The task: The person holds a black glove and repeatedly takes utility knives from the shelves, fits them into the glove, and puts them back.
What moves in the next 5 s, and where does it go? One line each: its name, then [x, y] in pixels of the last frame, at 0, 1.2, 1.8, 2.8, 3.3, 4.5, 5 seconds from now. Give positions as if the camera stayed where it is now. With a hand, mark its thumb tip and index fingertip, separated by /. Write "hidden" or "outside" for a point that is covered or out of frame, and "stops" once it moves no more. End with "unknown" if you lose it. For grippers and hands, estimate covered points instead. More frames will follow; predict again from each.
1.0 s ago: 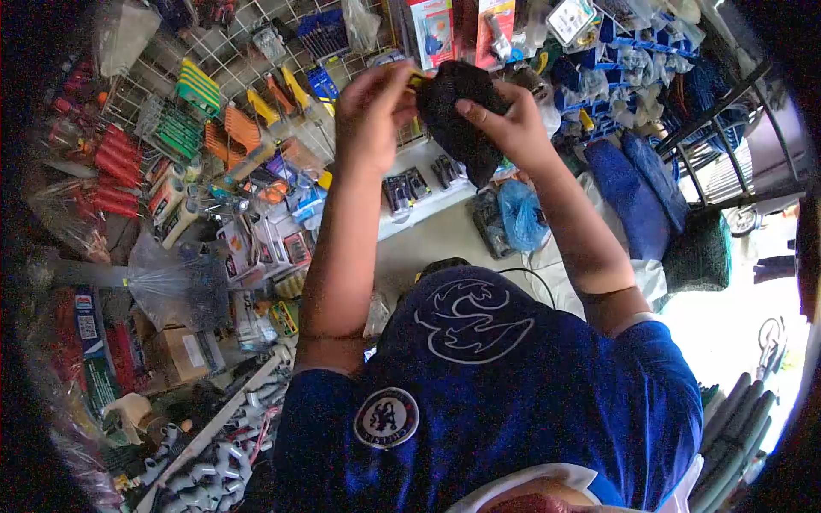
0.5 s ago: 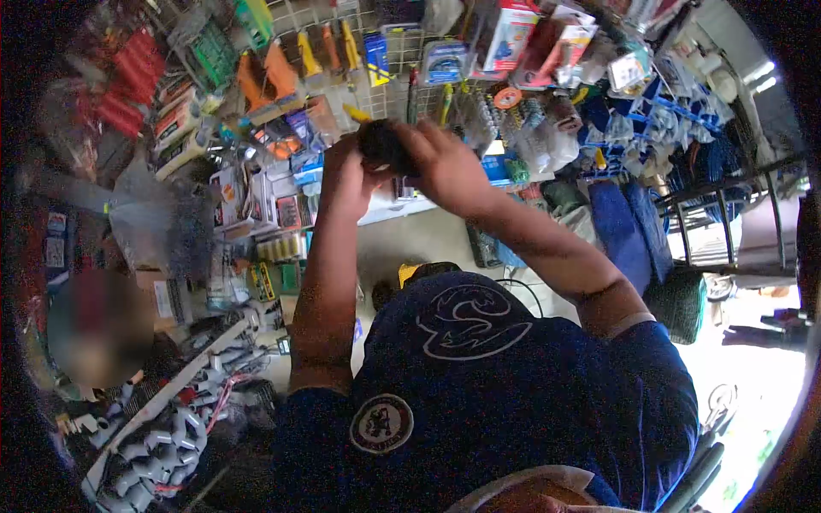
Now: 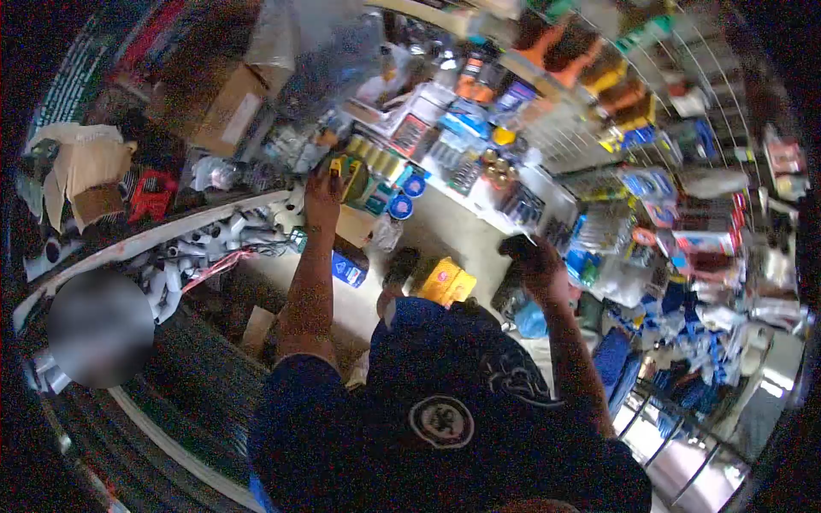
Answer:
black glove: [518, 249] [537, 323] [534, 329] [560, 307] [626, 355] [667, 372] [686, 410]
green utility knife: hidden hidden hidden hidden hidden [678, 366] [682, 396]
left hand: [339, 178]/[328, 169] [338, 169]/[331, 165] [341, 169]/[334, 162] [365, 170]/[341, 154] [640, 182]/[648, 153] [668, 378]/[675, 360] [678, 407]/[680, 397]
right hand: [520, 260]/[528, 235] [542, 319]/[552, 311] [537, 324]/[546, 316] [572, 308]/[569, 298] [628, 365]/[629, 341] [672, 372]/[674, 352] [691, 421]/[696, 408]

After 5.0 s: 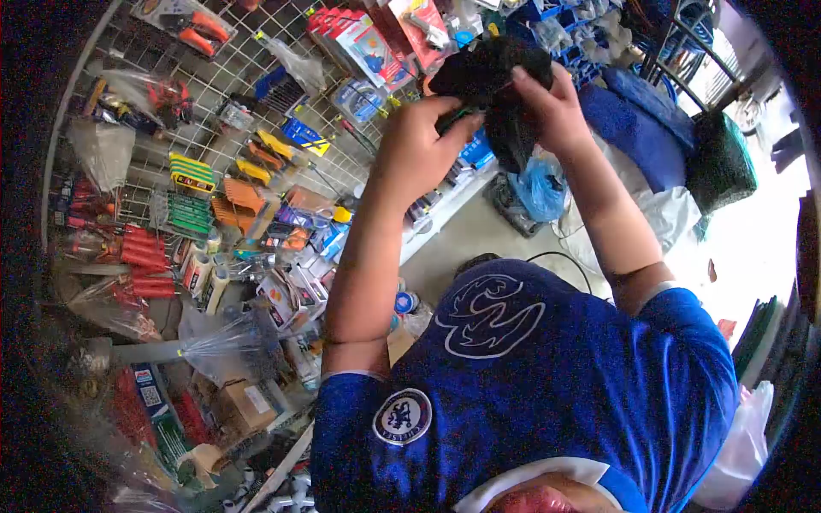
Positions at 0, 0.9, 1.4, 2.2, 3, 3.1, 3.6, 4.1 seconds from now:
black glove: [498, 90] [487, 86] [460, 84] [485, 69] [542, 104] [538, 101] [477, 98] [447, 73]
green utility knife: [453, 119] hidden hidden hidden hidden hidden hidden [424, 133]
left hand: [471, 122]/[466, 116] [476, 137]/[484, 121] [454, 116]/[467, 103] [458, 123]/[453, 99] [143, 361]/[102, 321] [172, 404]/[129, 380] [224, 437]/[147, 391] [444, 139]/[451, 141]
right hand: [520, 69]/[506, 59] [509, 51]/[482, 48] [455, 68]/[446, 54] [492, 36]/[468, 30] [552, 72]/[535, 69] [541, 69]/[531, 61] [476, 68]/[464, 65] [473, 42]/[437, 47]

